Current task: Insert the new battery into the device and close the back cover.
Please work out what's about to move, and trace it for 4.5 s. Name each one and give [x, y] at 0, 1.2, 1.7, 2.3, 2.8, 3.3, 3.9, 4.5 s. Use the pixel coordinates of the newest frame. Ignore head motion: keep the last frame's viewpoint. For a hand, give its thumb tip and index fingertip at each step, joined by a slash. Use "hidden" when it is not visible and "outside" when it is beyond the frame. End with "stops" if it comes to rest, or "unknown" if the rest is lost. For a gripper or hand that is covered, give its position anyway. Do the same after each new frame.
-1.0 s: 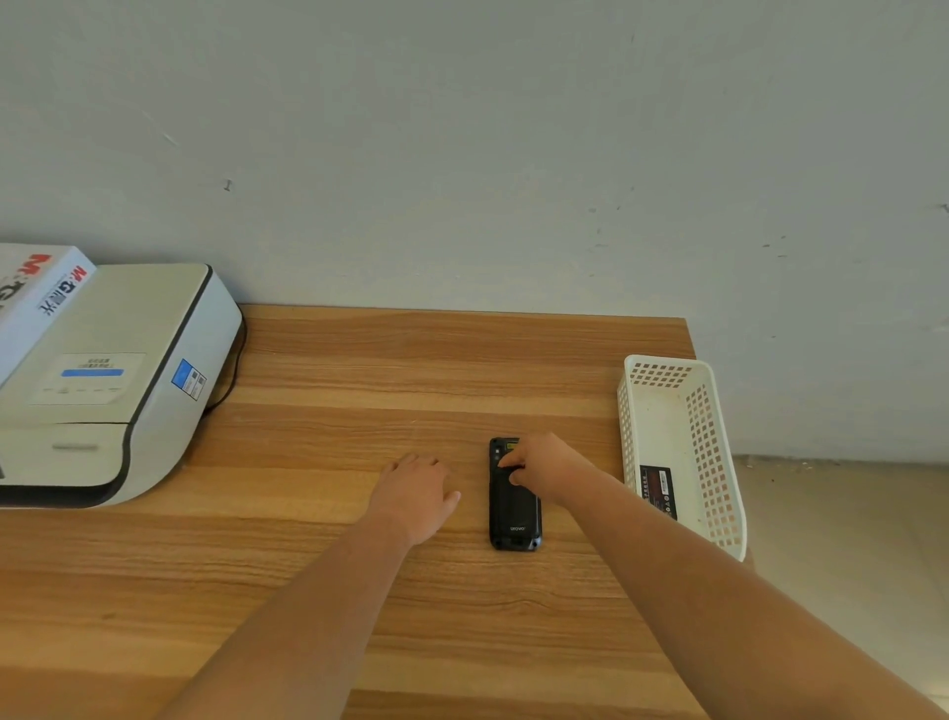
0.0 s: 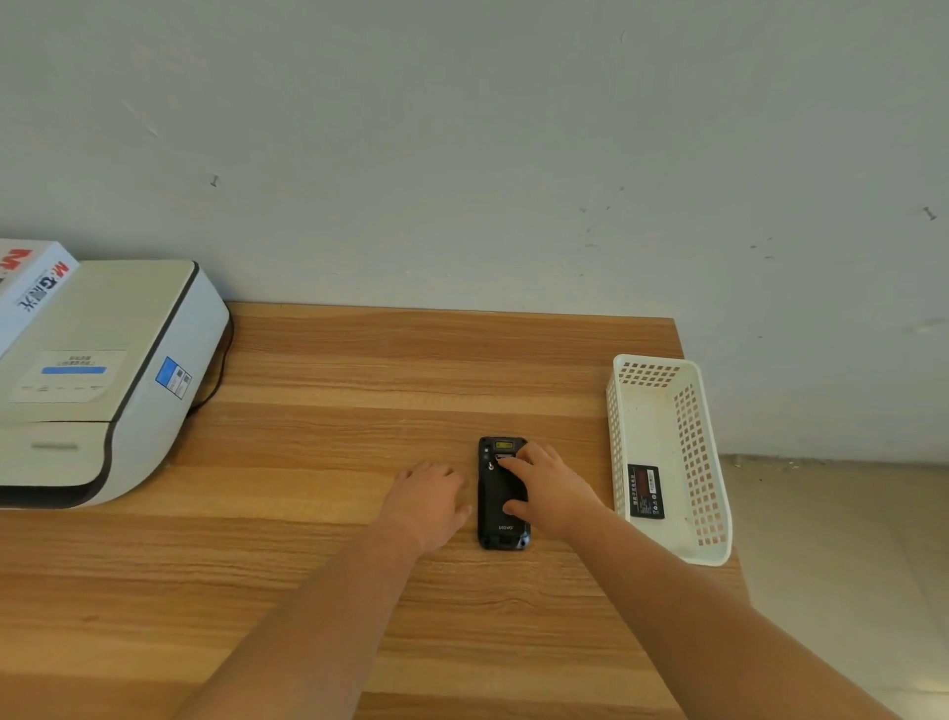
left hand: [471, 501]/[466, 477] [494, 462]/[476, 449] [502, 487]/[493, 473] [499, 485]/[502, 462] [497, 473]/[505, 443] [499, 477]/[508, 447] [495, 477]/[503, 452] [490, 477]/[498, 455]
right hand: [504, 499]/[501, 450] [516, 465]/[537, 433] [508, 495]/[511, 472] [518, 489]/[517, 470] [516, 477]/[510, 461] [517, 482]/[507, 458] [516, 484]/[516, 465] [518, 483]/[516, 464]

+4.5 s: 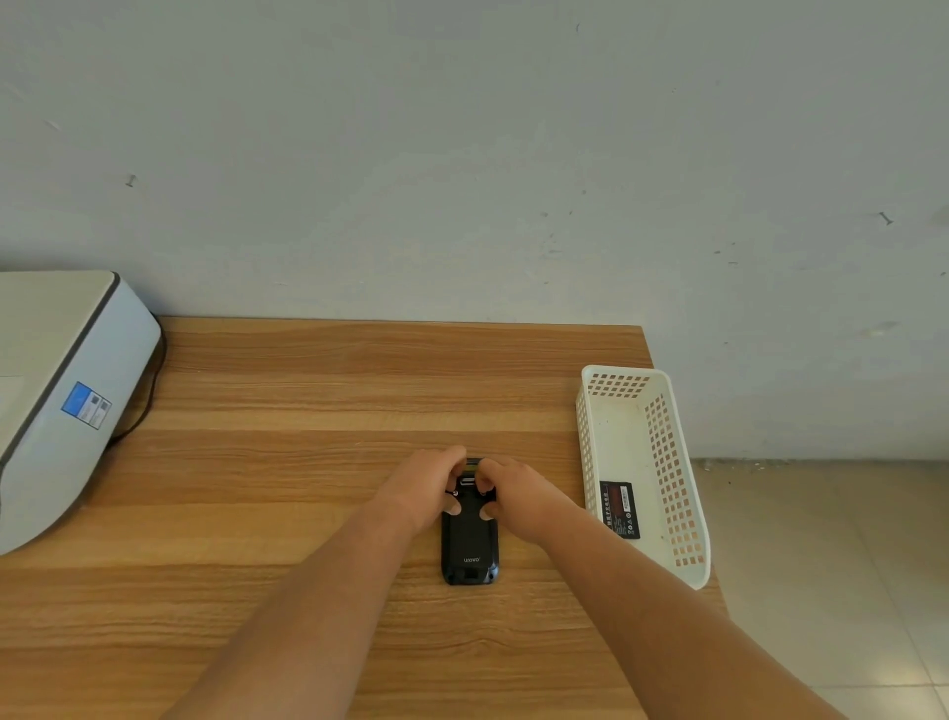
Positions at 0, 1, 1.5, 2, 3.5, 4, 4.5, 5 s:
left hand: [454, 504]/[462, 479] [463, 511]/[465, 475] [459, 509]/[463, 473] [459, 508]/[463, 473] [463, 494]/[444, 489] [461, 498]/[442, 490] [456, 505]/[443, 492] [465, 525]/[448, 496]
right hand: [485, 509]/[483, 487] [482, 508]/[473, 480] [483, 509]/[485, 486] [484, 508]/[486, 483] [474, 497]/[498, 493] [478, 498]/[497, 491] [487, 504]/[499, 496] [484, 529]/[499, 511]

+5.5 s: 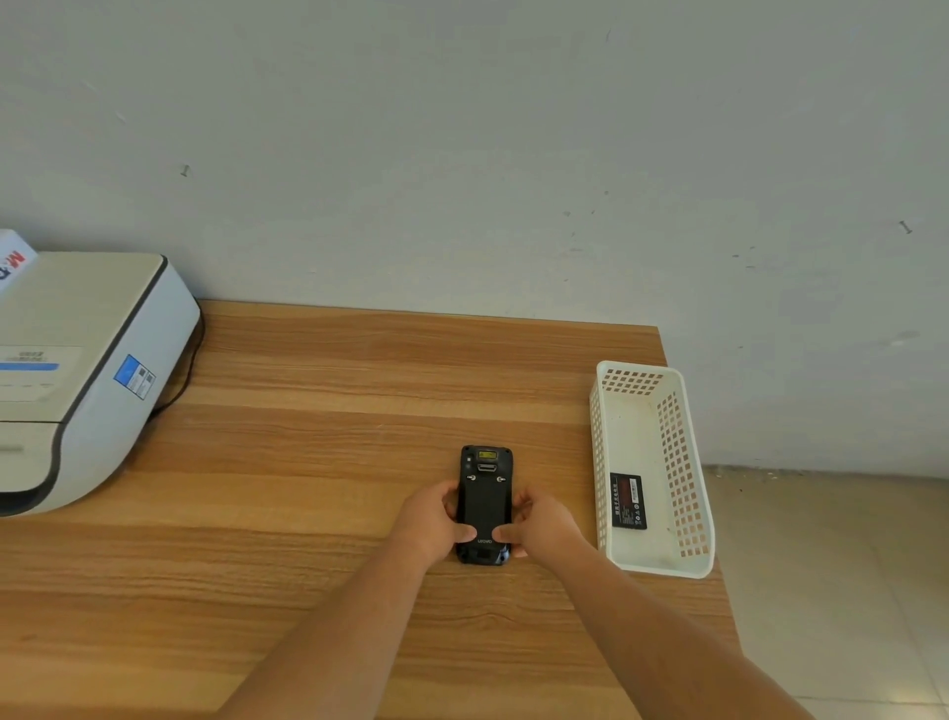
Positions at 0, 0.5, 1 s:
left hand: [472, 534]/[459, 483] [470, 505]/[457, 487] [472, 485]/[457, 472]
right hand: [495, 536]/[509, 508] [499, 508]/[513, 494] [497, 489]/[516, 489]

